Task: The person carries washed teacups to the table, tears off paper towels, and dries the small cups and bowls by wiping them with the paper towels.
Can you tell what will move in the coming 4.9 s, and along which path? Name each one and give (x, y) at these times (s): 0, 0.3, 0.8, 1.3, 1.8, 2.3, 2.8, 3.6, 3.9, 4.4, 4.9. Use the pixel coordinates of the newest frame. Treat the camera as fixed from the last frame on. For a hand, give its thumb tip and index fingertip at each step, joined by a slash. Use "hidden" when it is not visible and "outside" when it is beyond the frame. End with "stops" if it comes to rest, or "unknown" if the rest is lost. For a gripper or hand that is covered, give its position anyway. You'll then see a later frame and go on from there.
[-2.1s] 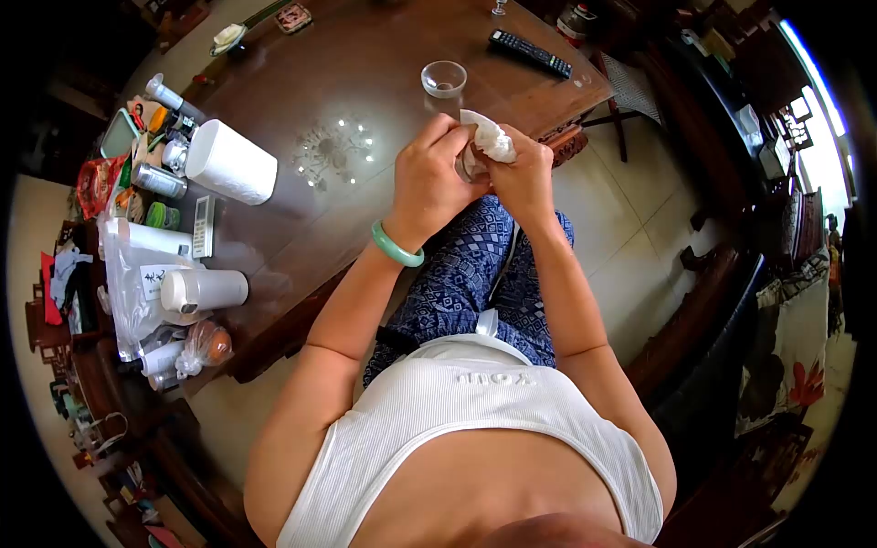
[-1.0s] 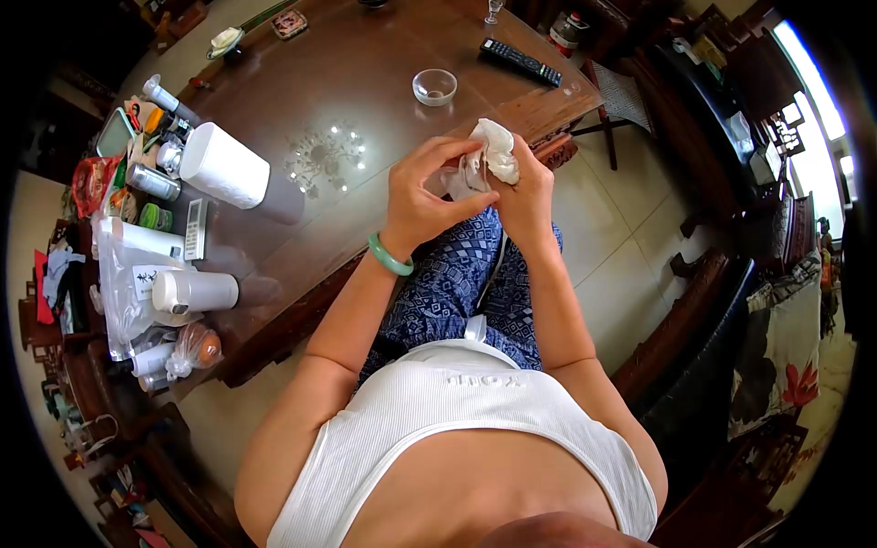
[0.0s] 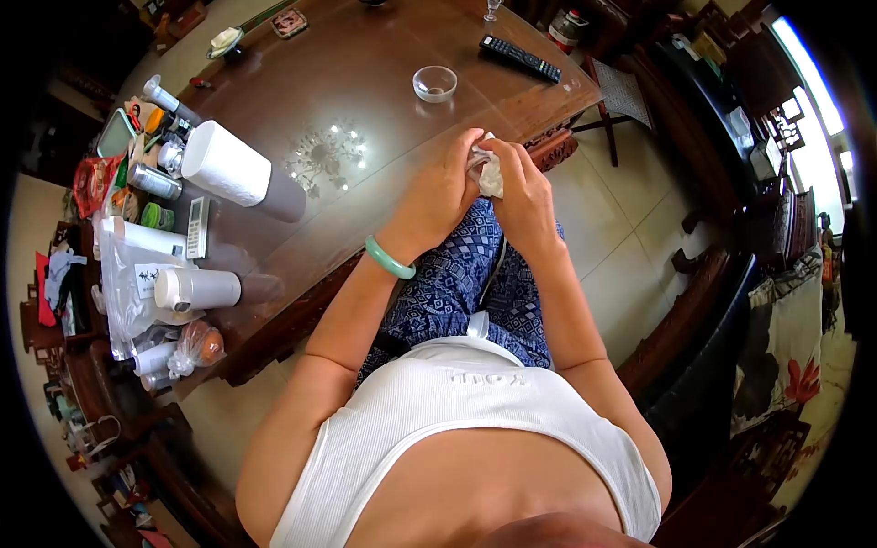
crumpled white paper towel: (491, 175) (487, 178) (493, 168) (507, 173) (509, 168) (494, 178) (528, 161) (542, 152) (523, 183) (542, 192) (542, 192)
small clear glass teacup: (477, 163) (472, 171) (476, 165) (470, 178) (478, 190) (477, 184) (475, 178) (443, 129) (435, 75) (434, 82) (431, 83)
left hand: (471, 167)/(474, 120) (480, 181)/(461, 115) (471, 169)/(458, 146) (480, 161)/(467, 130) (494, 178)/(466, 129) (507, 178)/(460, 111) (490, 169)/(465, 114) (455, 126)/(458, 113) (428, 63)/(425, 56) (428, 75)/(431, 69) (424, 65)/(418, 56)
right hand: (494, 174)/(490, 140) (491, 180)/(481, 147) (489, 168)/(491, 144) (496, 167)/(491, 133) (494, 160)/(475, 153) (480, 170)/(466, 154) (540, 146)/(513, 119) (533, 144)/(539, 121) (510, 177)/(509, 159) (531, 186)/(528, 173) (529, 184)/(527, 173)

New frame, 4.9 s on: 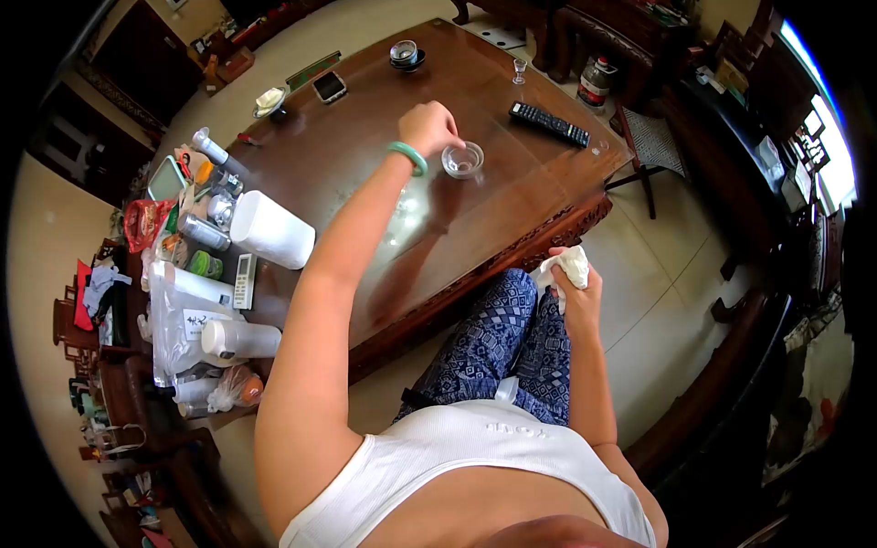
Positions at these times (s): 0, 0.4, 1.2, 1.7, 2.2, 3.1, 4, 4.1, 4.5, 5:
crumpled white paper towel: (566, 269) (576, 251) (560, 258) (563, 313) (551, 314) (432, 221) (405, 207) (405, 202) (430, 235) (453, 203)
brown teacup with patterned interior: (403, 51) (403, 51) (400, 94) (397, 140) (390, 146) (373, 158) (396, 213) (402, 209) (409, 211) (398, 207)
glossy black bowl: (408, 62) (408, 62) (409, 100) (407, 154) (393, 164) stops
left hand: (455, 140)/(449, 130) (428, 55)/(396, 28) (416, 109)/(401, 85) (416, 149)/(391, 118) (383, 144)/(377, 133) (358, 153)/(351, 155) (373, 190)/(405, 189) (380, 190)/(409, 188) (400, 206)/(415, 185) (367, 196)/(396, 180)
right hand: (553, 262)/(552, 250) (563, 244)/(563, 235) (545, 252)/(544, 242) (546, 308)/(544, 295) (534, 307)/(532, 295) (433, 203)/(432, 198) (424, 216)/(420, 192) (415, 230)/(395, 212) (416, 209)/(406, 212) (454, 206)/(441, 185)

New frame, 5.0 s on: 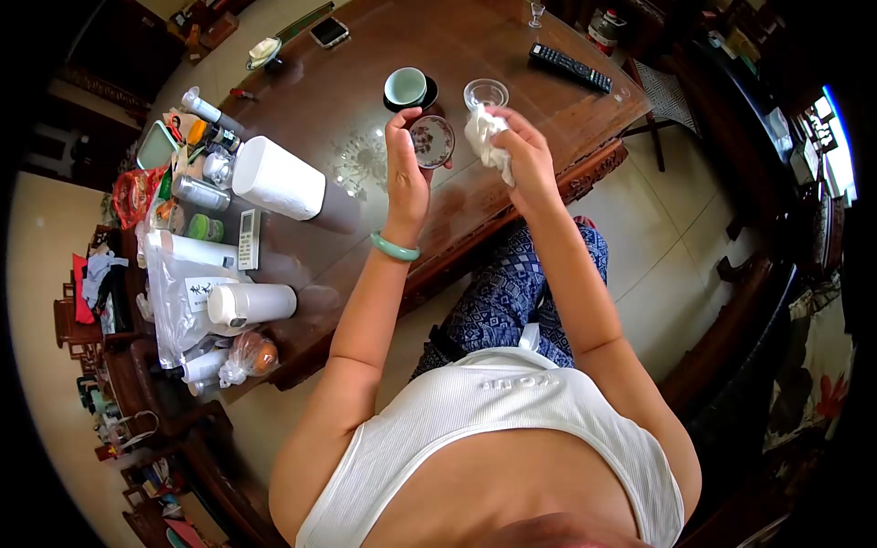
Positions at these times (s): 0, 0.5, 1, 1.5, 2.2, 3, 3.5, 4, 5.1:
crumpled white paper towel: (486, 138) (456, 146) (476, 156) (467, 147) (477, 151) (489, 157) (495, 149) (515, 157) (550, 197)
brown teacup with patterned interior: (430, 141) (445, 156) (449, 161) (440, 159) (455, 154) (461, 174) (479, 181) (455, 152) (489, 93)
left hand: (395, 130)/(425, 114) (437, 131)/(431, 135) (434, 152)/(441, 137) (437, 154)/(433, 143) (445, 152)/(442, 130) (461, 179)/(459, 163) (478, 201)/(475, 189) (456, 166)/(453, 149) (486, 99)/(486, 103)
right hand: (490, 141)/(473, 120) (457, 145)/(456, 126) (454, 154)/(482, 145) (455, 163)/(452, 143) (478, 165)/(480, 146) (458, 171)/(457, 158) (477, 126)/(462, 128) (527, 131)/(514, 125) (533, 188)/(535, 186)

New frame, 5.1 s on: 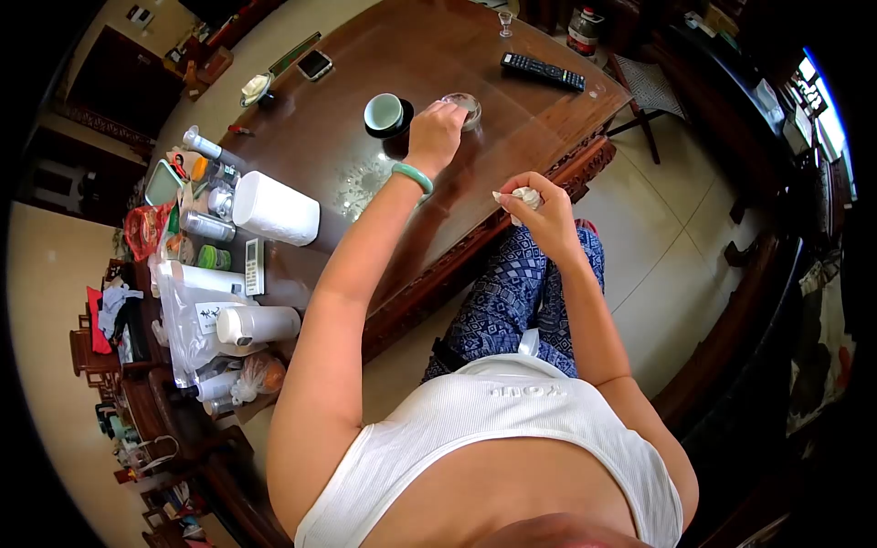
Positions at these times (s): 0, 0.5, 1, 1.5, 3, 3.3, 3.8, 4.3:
crumpled white paper towel: (523, 201) (525, 200) (510, 206) (480, 182) (396, 179) (401, 176) (408, 171) (444, 138)
blue and white porcelain teacup: (382, 112) (382, 112) (385, 109) (384, 129) (396, 191) (383, 184) (397, 168) (421, 170)
left hand: (458, 114)/(459, 118) (453, 119)/(460, 104) (404, 117)/(377, 96) (397, 138)/(377, 102) (424, 201)/(402, 161) (419, 186)/(390, 155) (416, 178)/(393, 145) (399, 168)/(409, 160)
right hand: (504, 195)/(508, 192) (506, 193)/(510, 190) (491, 201)/(496, 198) (471, 177)/(473, 164) (392, 180)/(384, 167) (400, 185)/(394, 181) (393, 191)/(395, 181) (423, 151)/(424, 149)

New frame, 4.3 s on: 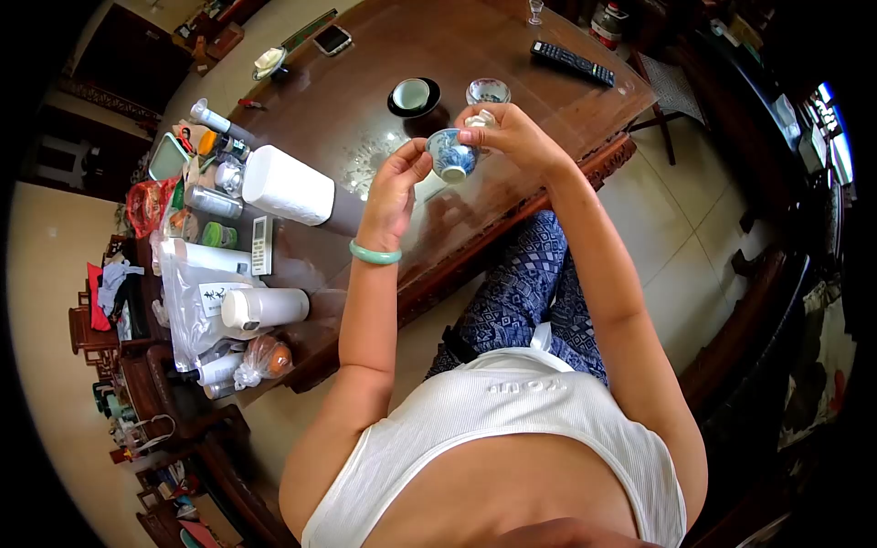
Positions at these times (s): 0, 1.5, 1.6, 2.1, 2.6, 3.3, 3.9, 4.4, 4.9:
crumpled white paper towel: (480, 122) (437, 139) (451, 124) (488, 151) (462, 151) (449, 142) (506, 175) (534, 186) (530, 185)
blue and white porcelain teacup: (452, 153) (446, 166) (451, 163) (460, 156) (433, 141) (424, 143) (449, 83) (491, 85) (487, 85)
left hand: (429, 149)/(438, 142) (455, 169)/(453, 163) (460, 168)/(454, 167) (448, 185)/(447, 170) (433, 160)/(431, 144) (423, 153)/(426, 150) (460, 104)/(446, 96) (488, 96)/(488, 96) (461, 85)/(445, 62)
right hand: (457, 134)/(456, 132) (443, 134)/(434, 144) (452, 119)/(440, 127) (485, 103)/(464, 111) (470, 132)/(460, 135) (466, 154)/(457, 140) (506, 146)/(491, 148) (537, 156)/(523, 158) (535, 160)/(518, 157)

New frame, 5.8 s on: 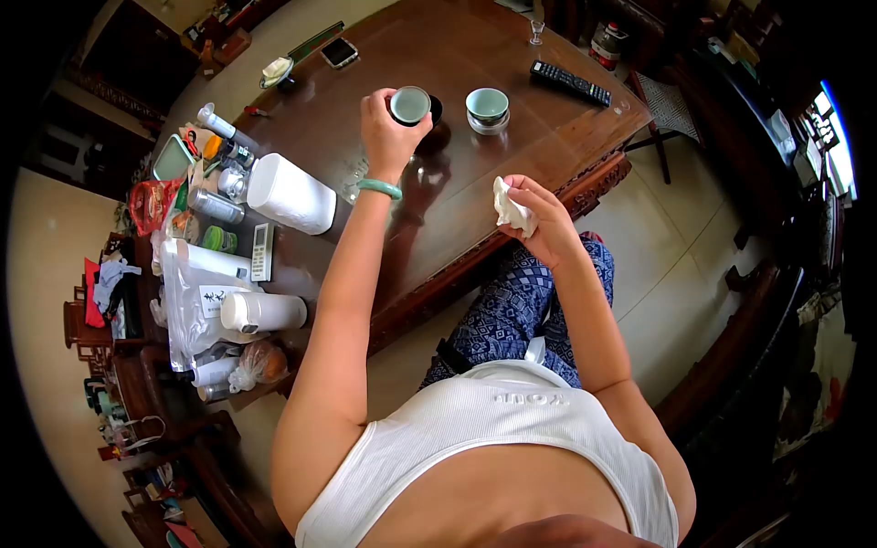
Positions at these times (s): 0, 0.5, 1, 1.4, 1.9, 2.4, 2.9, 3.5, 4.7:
crumpled white paper towel: (513, 207) (471, 135) (452, 175) (458, 169) (461, 167) (440, 186) hidden hidden (436, 168)
grey-green teacup with black markings: (408, 105) (406, 131) (430, 163) (443, 172) (440, 169) (433, 178) (442, 191) (426, 172) (444, 174)
left hand: (430, 110)/(400, 90) (435, 138)/(398, 110) (445, 186)/(445, 136) (461, 195)/(459, 148) (451, 190)/(445, 148) (414, 156)/(436, 157) (428, 158)/(447, 169) (430, 158)/(438, 164) (408, 141)/(443, 138)
right hand: (513, 183)/(504, 183) (469, 116)/(469, 110) (461, 171)/(444, 146) (449, 170)/(446, 155) (462, 167)/(468, 157) (458, 194)/(435, 173) (452, 203)/(444, 192) (441, 185)/(442, 181) (461, 183)/(443, 161)

